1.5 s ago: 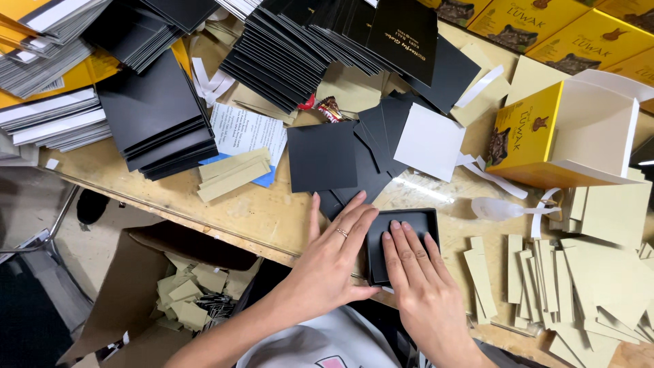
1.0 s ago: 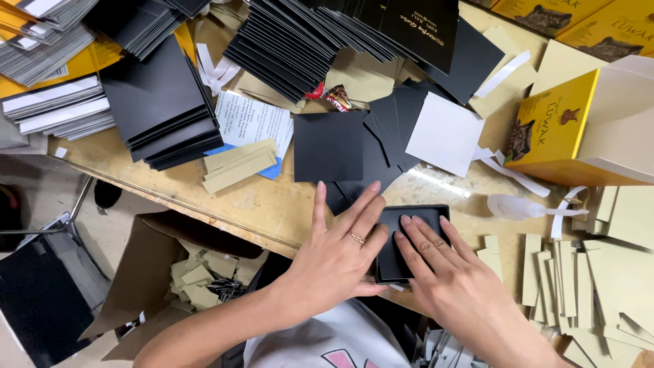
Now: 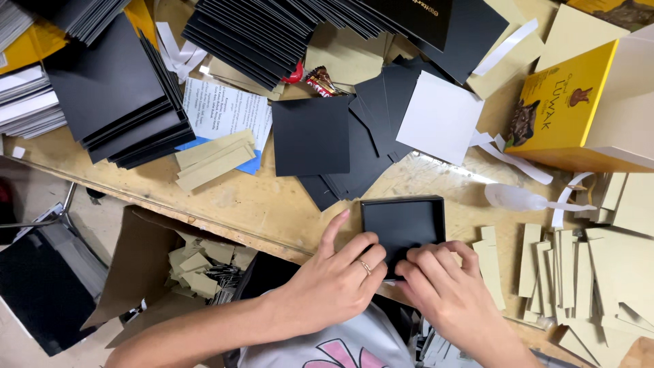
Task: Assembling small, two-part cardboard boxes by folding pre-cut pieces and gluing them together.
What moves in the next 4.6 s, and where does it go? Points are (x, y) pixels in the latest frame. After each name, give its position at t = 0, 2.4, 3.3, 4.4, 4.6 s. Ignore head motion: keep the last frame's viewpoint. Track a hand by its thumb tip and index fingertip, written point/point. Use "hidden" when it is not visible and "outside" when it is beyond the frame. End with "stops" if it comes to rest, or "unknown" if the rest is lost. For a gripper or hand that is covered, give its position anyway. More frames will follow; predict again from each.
shallow black box with gold lettering: (404, 237) hidden hidden (377, 231) (378, 225)

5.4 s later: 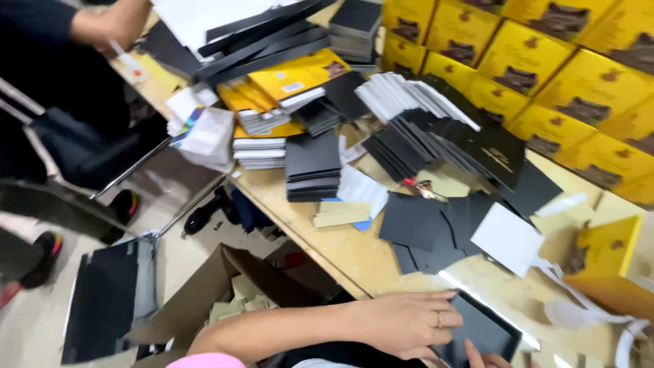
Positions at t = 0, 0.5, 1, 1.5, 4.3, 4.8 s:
shallow black box with gold lettering: (478, 332) (476, 343) (483, 339) outside hidden hidden
left hand: (437, 361)/(439, 338) (442, 367)/(475, 292) outside/(473, 296) (477, 352)/(495, 309) outside outside

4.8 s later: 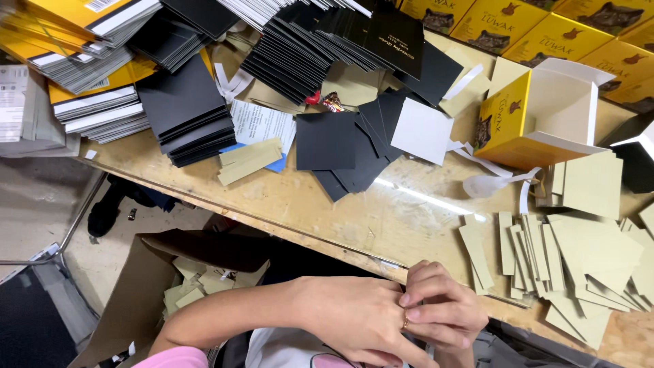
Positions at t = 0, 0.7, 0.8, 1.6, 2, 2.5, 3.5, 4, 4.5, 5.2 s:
black folding box with white inside and gold-lettered flap: (394, 43) (394, 43) (394, 43) (408, 33) (456, 84) (430, 227) (430, 236) (414, 273) (434, 241) (426, 238)
left hand: (403, 366)/outside (417, 162)/(442, 143) (413, 103)/(433, 75) (416, 59)/(430, 56) (433, 173)/(454, 163) (421, 274)/(426, 260) (424, 262)/(434, 270) (393, 285)/(377, 289) (392, 257)/(369, 252) (401, 271)/(407, 258)
right hand: (415, 321)/(408, 315) (417, 269)/(428, 233) (422, 267)/(429, 235) (426, 270)/(422, 254) (461, 270)/(490, 252) (460, 279)/(451, 251) (496, 367)/(512, 326) (427, 294)/(419, 267) (480, 265)/(515, 227) (420, 277)/(423, 261)

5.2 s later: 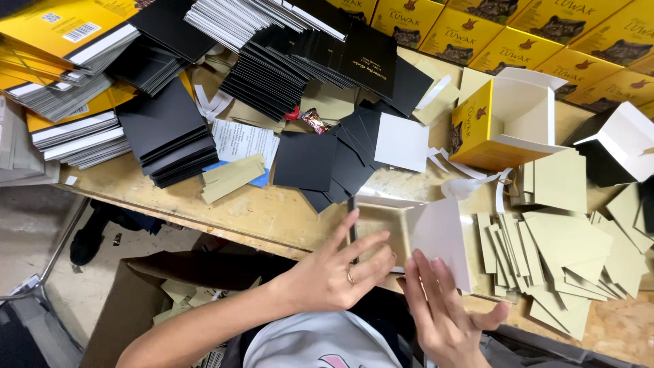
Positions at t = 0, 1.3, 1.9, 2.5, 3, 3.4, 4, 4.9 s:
black folding box with white inside and gold-lettered flap: (407, 239) (405, 240) (393, 236) (411, 243) (414, 245) (407, 231) (419, 247) (405, 220)
left hand: (385, 273)/(389, 260) (368, 265)/(374, 267) (369, 271)/(362, 269) (371, 258)/(377, 258) (376, 266)/(391, 247) (376, 277)/(392, 266) (382, 284)/(393, 232) (371, 257)/(382, 215)
right hand: (405, 279)/(406, 263) (426, 287)/(413, 276) (396, 277)/(393, 276) (403, 295)/(414, 294) (394, 277)/(403, 270) (401, 278)/(403, 292) (389, 288)/(393, 290) (433, 262)/(438, 269)

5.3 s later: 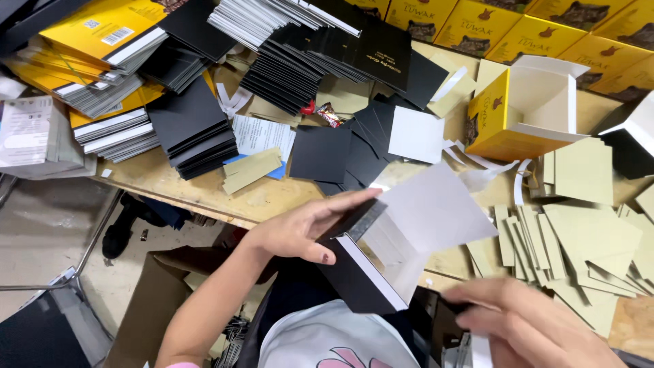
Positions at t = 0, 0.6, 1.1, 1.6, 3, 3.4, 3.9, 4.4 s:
black folding box with white inside and gold-lettered flap: (393, 243) (407, 255) (401, 251) (399, 230) (400, 232) (405, 236) (400, 237) (399, 236)
white adhesive tape backing strip: (372, 272) (394, 265) (393, 252) (386, 247) (391, 270) (392, 272) (393, 275) (393, 266)
left hand: (333, 260)/(374, 194) (358, 249)/(395, 210) (356, 245)/(391, 211) (351, 255)/(376, 190) (371, 273)/(372, 215) (384, 270)/(410, 271) (366, 269)/(370, 239) (371, 262)/(367, 237)
right hand: (478, 346)/(443, 340) (418, 304)/(415, 290) (425, 289)/(422, 278) (443, 258)/(446, 255) (416, 288)/(442, 234) (415, 288)/(437, 236) (416, 291)/(432, 238) (421, 278)/(434, 239)

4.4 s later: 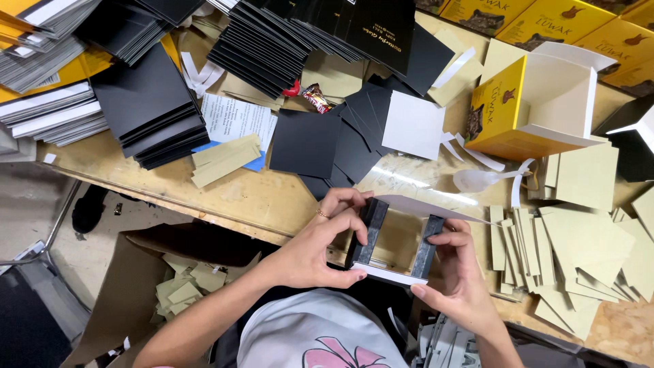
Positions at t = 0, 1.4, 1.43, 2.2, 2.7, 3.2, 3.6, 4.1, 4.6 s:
black folding box with white inside and gold-lettered flap: (396, 241) (397, 249) (400, 248) (412, 238) (376, 235) (376, 228) (373, 239) (371, 238) (352, 233)
white adhesive tape backing strip: (388, 275) (395, 282) (397, 284) (406, 268) (587, 299) hidden hidden hidden hidden
left hand: (365, 274)/(361, 246) (380, 298)/(382, 196) (382, 299)/(381, 195) (385, 277)/(405, 205) (366, 285)/(350, 185) (348, 281)/(358, 178) (346, 280)/(355, 206) (346, 277)/(350, 207) (344, 272)/(341, 194)
right hand: (416, 285)/(432, 243) (445, 272)/(455, 243) (452, 270)/(467, 246) (395, 299)/(399, 289) (514, 310)/(538, 285) (407, 296)/(455, 178) (397, 281)/(404, 210) (388, 277)/(384, 223) (370, 265)/(355, 242)

